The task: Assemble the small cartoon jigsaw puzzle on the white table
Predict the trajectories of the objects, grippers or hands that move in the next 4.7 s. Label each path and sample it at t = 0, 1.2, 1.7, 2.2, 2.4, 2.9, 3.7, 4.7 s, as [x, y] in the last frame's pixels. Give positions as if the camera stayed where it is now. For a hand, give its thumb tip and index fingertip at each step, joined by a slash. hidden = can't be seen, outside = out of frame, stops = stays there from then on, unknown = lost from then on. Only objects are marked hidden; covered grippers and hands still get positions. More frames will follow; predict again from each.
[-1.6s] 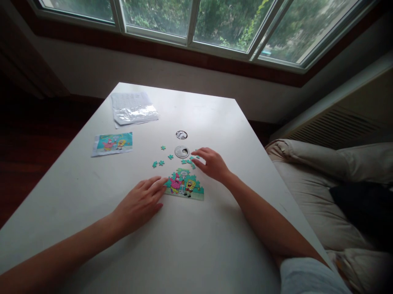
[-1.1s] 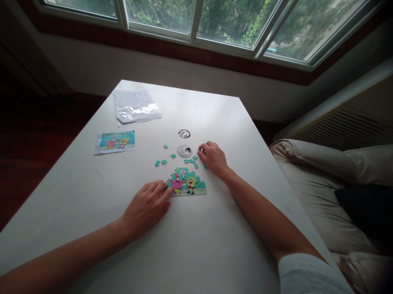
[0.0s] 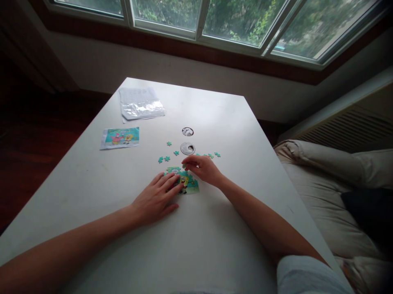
partly assembled cartoon jigsaw puzzle: [179, 181] [176, 185] [176, 185] [175, 185] stops
left hand: [177, 204]/[185, 186] [174, 199]/[181, 188] [175, 199]/[181, 189] [175, 198]/[181, 189] stops
right hand: [187, 166]/[183, 165] [181, 170]/[184, 171] [181, 170]/[184, 171] [181, 171]/[184, 170] [180, 170]/[184, 170] [212, 155]/[213, 154] [215, 153]/[208, 151] [205, 166]/[209, 165]

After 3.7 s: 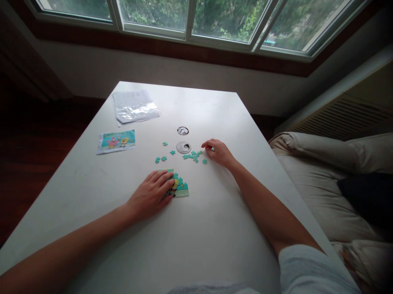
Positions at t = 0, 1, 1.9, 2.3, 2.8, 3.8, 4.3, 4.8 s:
small teal jigsaw piece: [204, 162] [200, 164] [184, 172] [177, 171] [177, 171] [192, 153] [193, 152] [200, 150]
right hand: [209, 150]/[203, 149] [201, 163]/[204, 162] [187, 173]/[188, 171] [180, 171]/[178, 170] [179, 170]/[178, 171] [195, 154]/[191, 154] [196, 153]/[192, 153] [202, 147]/[199, 147]

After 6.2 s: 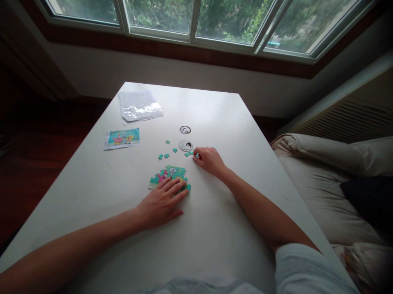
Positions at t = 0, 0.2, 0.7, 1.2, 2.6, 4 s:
partly assembled cartoon jigsaw puzzle: [171, 180] [173, 181] [180, 182] [183, 180] stops
left hand: [183, 212]/[189, 194] [184, 213]/[191, 192] [179, 203]/[186, 192] [180, 209]/[189, 192] stops
right hand: [194, 158]/[195, 157] [194, 158]/[192, 158] [198, 152]/[196, 152] [197, 137]/[195, 138] [205, 154]/[205, 153] [176, 164]/[171, 166]

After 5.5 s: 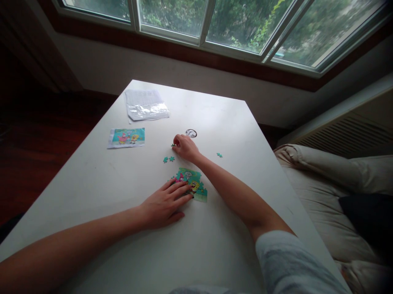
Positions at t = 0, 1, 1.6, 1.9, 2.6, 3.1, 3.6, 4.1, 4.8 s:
small teal jigsaw piece: [173, 146] [181, 156] [184, 155] [184, 155] [177, 166] stops
right hand: [175, 147]/[175, 145] [183, 156]/[180, 154] [186, 154]/[183, 152] [185, 154]/[183, 152] [180, 165]/[177, 165] [180, 166]/[176, 166] [180, 165]/[176, 167] stops

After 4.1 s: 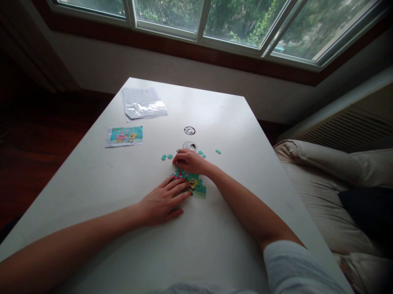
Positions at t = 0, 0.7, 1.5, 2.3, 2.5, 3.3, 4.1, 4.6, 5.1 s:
small teal jigsaw piece: hidden hidden hidden [194, 162] [184, 162] [184, 164] [176, 168] stops
left hand: [183, 211]/[192, 194] [182, 211]/[191, 195] [182, 211]/[192, 196] [182, 211]/[193, 196] [182, 212]/[192, 196] [182, 212]/[192, 196] [182, 213]/[190, 203] stops
right hand: [177, 164]/[174, 165] [175, 162]/[174, 163] [176, 165]/[175, 167] [195, 164]/[196, 162] [184, 161]/[188, 162] [188, 165]/[185, 162] [178, 167]/[177, 166] stops

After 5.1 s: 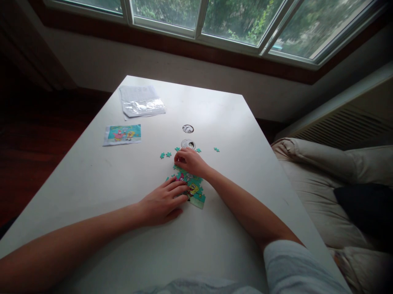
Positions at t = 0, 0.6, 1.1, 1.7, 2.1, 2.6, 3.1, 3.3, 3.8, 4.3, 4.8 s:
partly assembled cartoon jigsaw puzzle: [186, 185] [187, 182] [184, 177] [183, 177] [182, 177] [182, 177] [182, 177] [182, 177] [186, 181] stops
small teal jigsaw piece: [216, 149] [216, 149] [216, 148] [216, 153] [203, 157] hidden hidden hidden hidden hidden hidden
small teal jigsaw piece: hidden hidden [198, 150] [198, 150] [198, 150] [199, 151] [198, 149] [193, 148] [176, 168] [175, 171] [174, 172]
left hand: [181, 210]/[189, 200] [182, 209]/[190, 198] [181, 203]/[189, 191] [180, 201]/[188, 189] [180, 201]/[187, 189] [180, 201]/[187, 189] [180, 202]/[188, 189] [180, 201]/[188, 189] [182, 208]/[191, 194] stops
right hand: [176, 163]/[176, 163] [184, 155]/[183, 157] [217, 148]/[217, 149] [220, 156]/[220, 154] [208, 159]/[208, 158] [201, 156]/[198, 151] [199, 146]/[198, 147] [193, 146]/[194, 148] [177, 166]/[177, 167] [176, 168]/[178, 169] [175, 169]/[177, 170]

